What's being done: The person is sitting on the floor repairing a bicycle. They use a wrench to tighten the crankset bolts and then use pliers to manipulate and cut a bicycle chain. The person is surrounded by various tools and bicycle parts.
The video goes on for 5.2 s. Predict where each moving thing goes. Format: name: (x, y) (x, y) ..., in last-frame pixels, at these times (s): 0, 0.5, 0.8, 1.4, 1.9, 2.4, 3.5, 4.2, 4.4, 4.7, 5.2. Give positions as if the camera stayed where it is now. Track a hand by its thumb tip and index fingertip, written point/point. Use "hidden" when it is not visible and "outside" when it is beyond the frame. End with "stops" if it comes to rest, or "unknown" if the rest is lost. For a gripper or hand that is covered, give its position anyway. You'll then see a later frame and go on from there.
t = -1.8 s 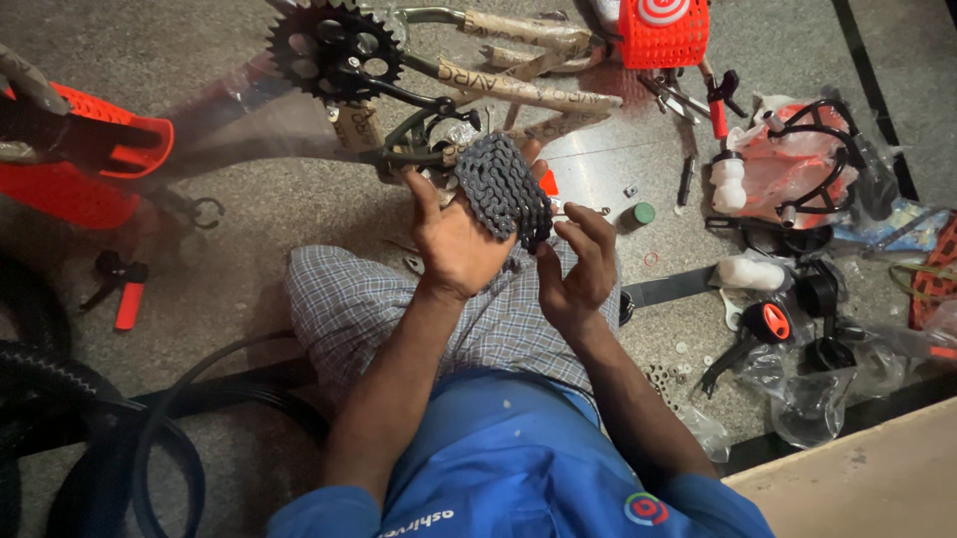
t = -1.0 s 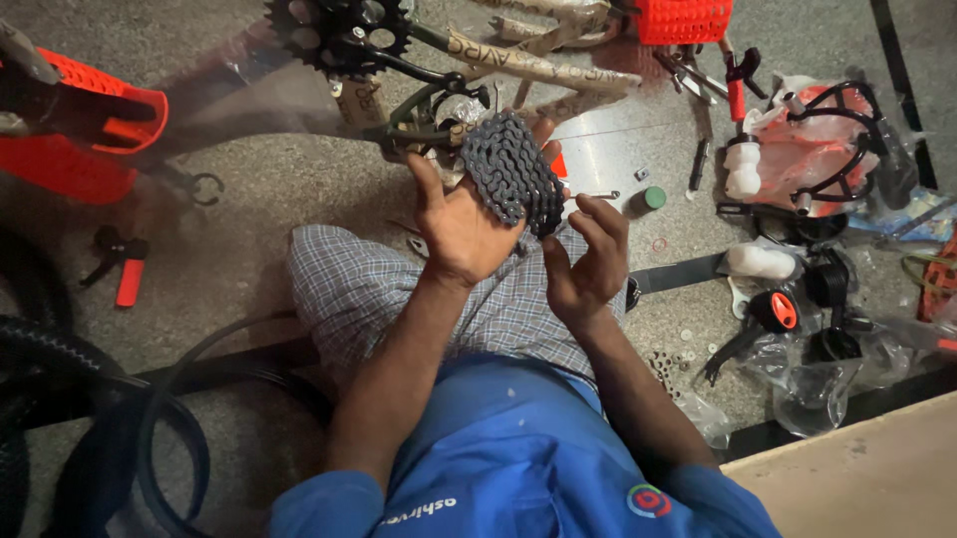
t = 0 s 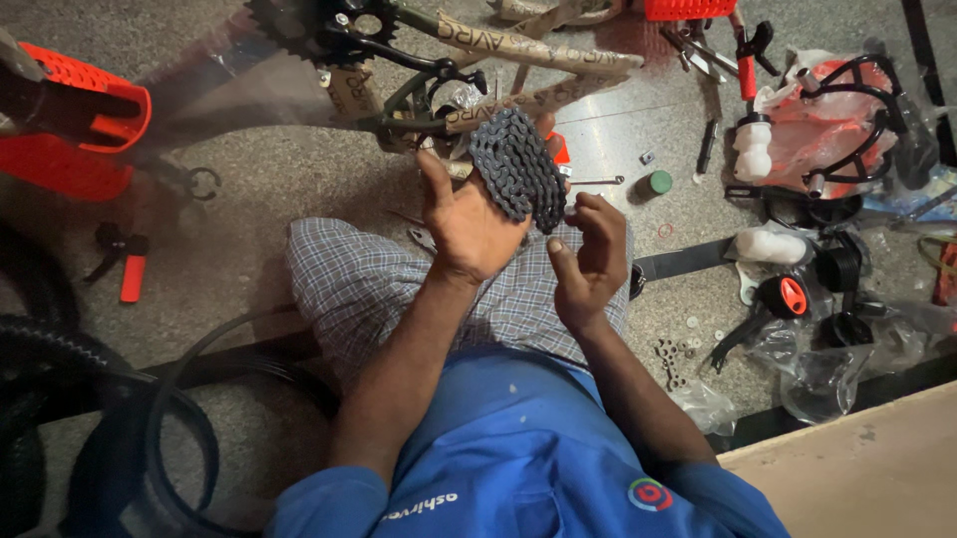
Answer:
dark metal bicycle chain: (517, 166) (518, 166) (516, 166) (519, 160) (520, 183) (508, 197) (494, 189) (494, 187) (500, 196) (521, 210) (569, 155)
left hand: (414, 159)/(518, 117) (416, 160)/(520, 119) (416, 162)/(517, 118) (454, 169)/(523, 127) (466, 152)/(505, 140) (464, 163)/(509, 150) (403, 169)/(470, 132) (404, 180)/(463, 144) (428, 184)/(485, 158) (510, 215)/(522, 192) (491, 198)/(491, 197)
right hand: (556, 242)/(581, 207) (575, 230)/(600, 194) (577, 231)/(601, 196) (513, 213)/(526, 173) (562, 174)/(517, 164) (559, 182)/(517, 179) (596, 186)/(541, 185) (521, 214)/(522, 220) (531, 216)/(534, 218) (559, 197)/(562, 183) (578, 137)/(583, 120)

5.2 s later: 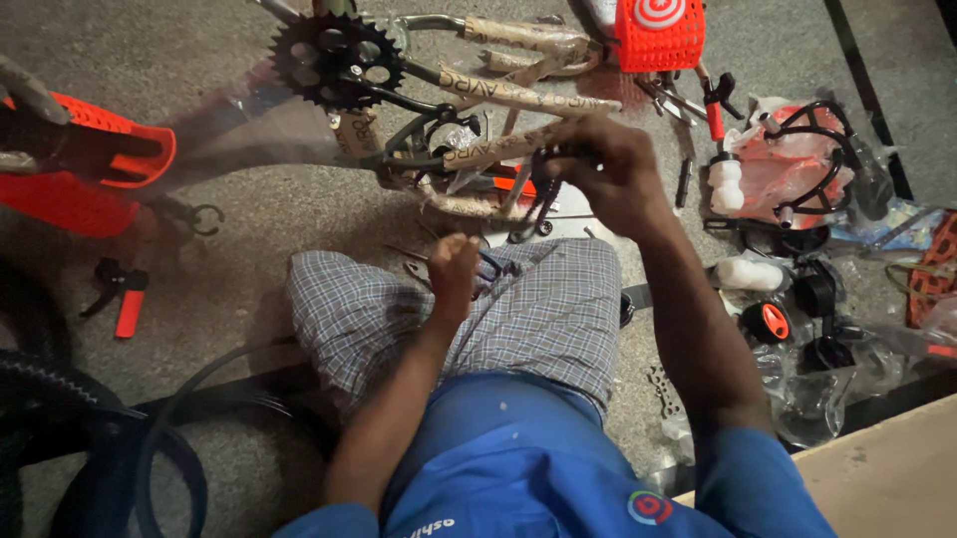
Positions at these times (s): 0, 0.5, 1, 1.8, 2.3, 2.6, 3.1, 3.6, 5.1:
dark metal bicycle chain: (541, 187) (505, 179) (499, 191) (540, 176) (525, 194) (451, 203) (449, 196) (453, 179) (362, 237)
left hand: (472, 231)/(472, 230) (500, 195)/(503, 198) (477, 189)/(479, 200) (459, 205)/(473, 214) (355, 170)/(373, 146) (314, 166)/(360, 126) (452, 205)/(456, 176) (457, 185)/(447, 173) (333, 197)/(338, 185)
right hand: (546, 168)/(549, 153) (537, 166)/(526, 150) (534, 187)/(509, 176) (636, 110)/(613, 122) (679, 157)/(671, 169) (542, 223)/(540, 216) (471, 214)/(466, 199) (475, 181)/(477, 156) (443, 296)/(444, 291)

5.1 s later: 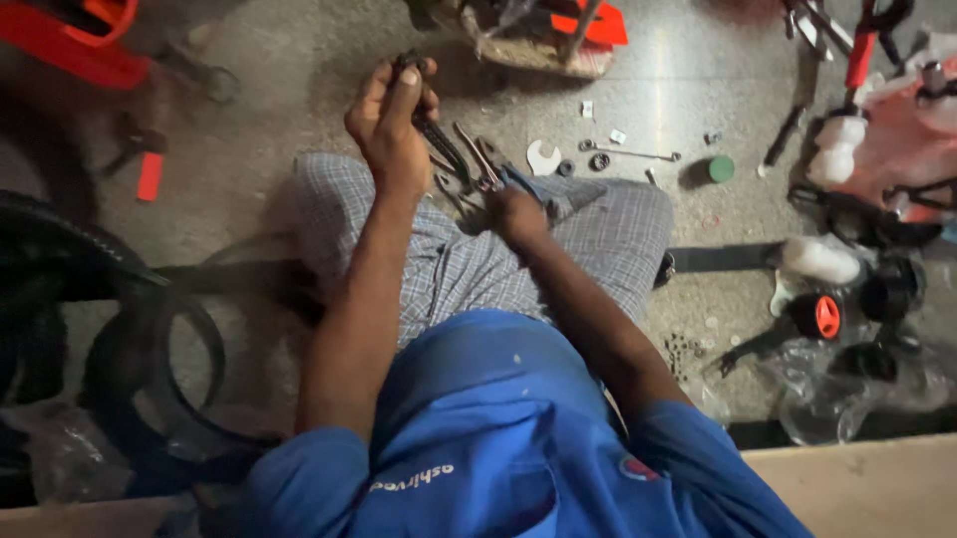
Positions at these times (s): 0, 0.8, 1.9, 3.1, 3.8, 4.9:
dark metal bicycle chain: (431, 131) (407, 122) (624, 139) (587, 152) (574, 155) (552, 150)
silver metal pliers: (458, 196) (496, 206) (635, 242) (613, 226) (602, 222) hidden
left hand: (408, 75)/(416, 60) (368, 69)/(368, 41) (616, 146)/(631, 125) (572, 164)/(592, 141) (557, 159)/(575, 140) (556, 153)/(558, 138)
right hand: (494, 211)/(496, 206) (483, 224)/(482, 225) (629, 288)/(610, 249) (612, 273)/(600, 228) (617, 263)/(570, 247) (568, 155)/(575, 144)

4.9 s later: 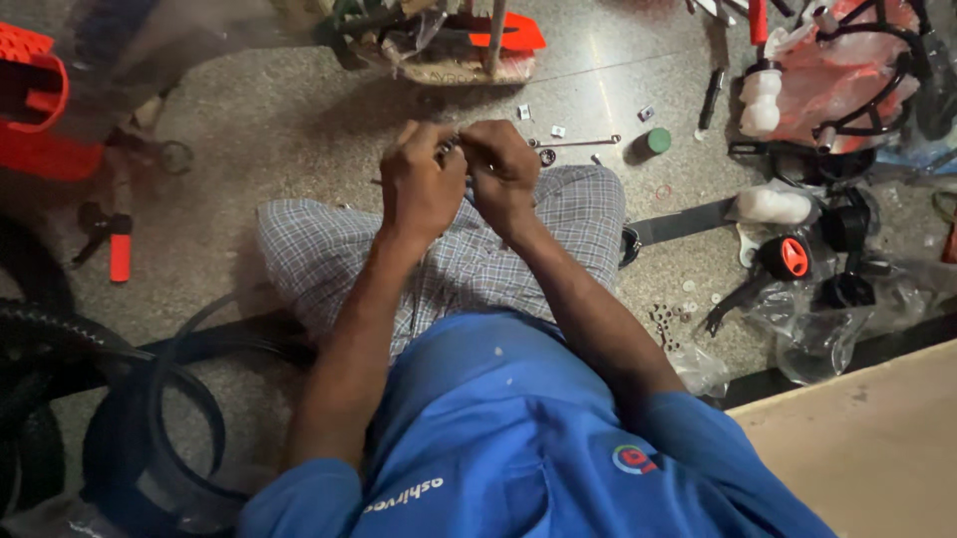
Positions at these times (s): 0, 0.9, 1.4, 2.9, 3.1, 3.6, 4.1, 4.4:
dark metal bicycle chain: (450, 146) (469, 143) (463, 142) (317, 173) (302, 174) (348, 179) (357, 184) (348, 184)
silver metal pliers: hidden hidden hidden (454, 204) (455, 164) stops
left hand: (453, 149)/(453, 133) (464, 148)/(466, 135) (465, 150)/(461, 139) (210, 90)/(217, 77) (358, 137)/(361, 137) (448, 221)/(444, 213) (452, 224)/(446, 216) (454, 206)/(448, 198)
right hand: (470, 148)/(469, 136) (495, 151)/(500, 137) (477, 155)/(474, 142) (432, 128)/(434, 140) (455, 186)/(453, 195) (455, 211)/(453, 221) (458, 208)/(455, 210) (497, 165)/(487, 168)

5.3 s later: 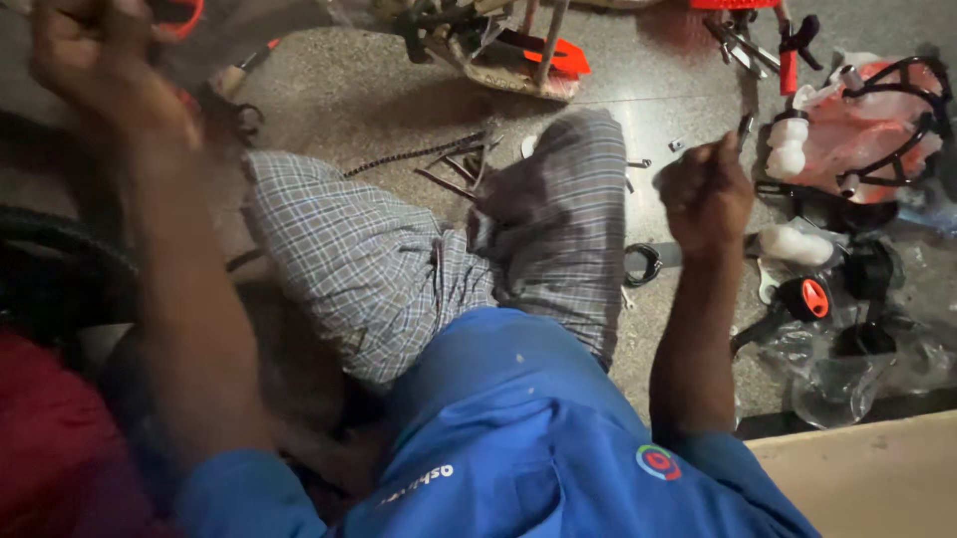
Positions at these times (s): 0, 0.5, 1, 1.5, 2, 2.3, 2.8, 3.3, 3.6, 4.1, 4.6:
dark metal bicycle chain: (396, 157) (396, 157) (396, 157) (396, 157) (396, 157) (446, 108) (424, 128) (416, 136) (405, 152) (404, 155) (401, 166)
blue-handled pliers: (483, 191) (483, 191) (483, 191) (483, 191) (483, 191) (483, 191) (483, 191) (483, 191) (464, 195) (483, 220) (465, 250)
right hand: (739, 142)/(706, 167) (806, 213)/(772, 231) (875, 178)/(846, 196) (552, 131)/(561, 127) (453, 274)/(457, 265) (492, 217)/(492, 216) (572, 213)/(574, 212) (531, 211)/(534, 203) (465, 221)/(473, 212) (492, 239)/(491, 242) (473, 269)/(477, 267)

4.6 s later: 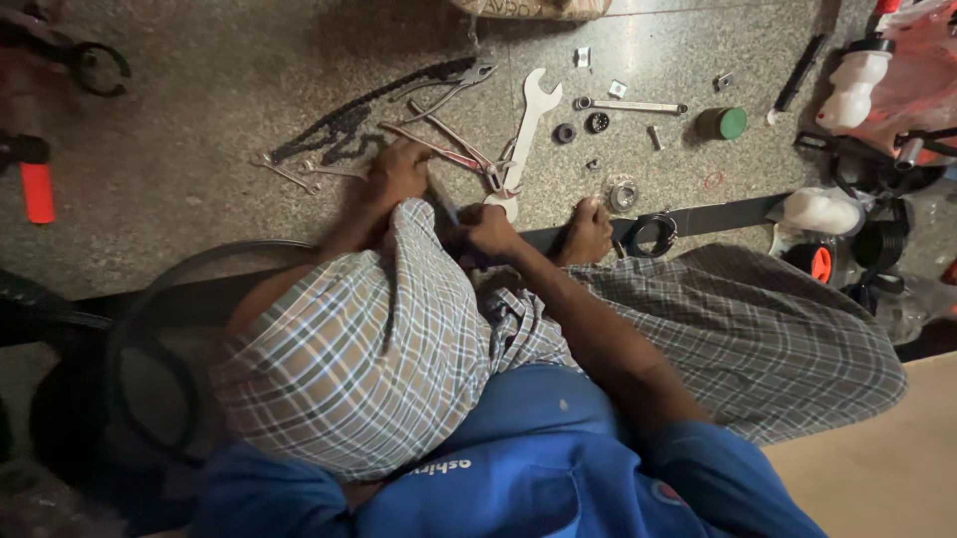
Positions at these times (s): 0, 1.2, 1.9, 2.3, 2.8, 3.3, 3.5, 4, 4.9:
dark metal bicycle chain: (359, 109) (338, 154) stops
blue-handled pliers: (450, 214) (452, 251) (452, 251) (460, 230) (478, 246) (481, 245) (561, 256) (461, 157) (500, 81)
left hand: (429, 162)/(429, 150) (375, 117)/(336, 77) (445, 15)/(419, 50) unknown
right hand: (458, 230)/(463, 224) (470, 239)/(474, 231) (531, 177)/(536, 173) (460, 242)/(457, 226) (466, 226)/(464, 204) (512, 233)/(500, 212) (558, 265)/(545, 179) (536, 156)/(547, 31) (518, 114)/(506, 22)

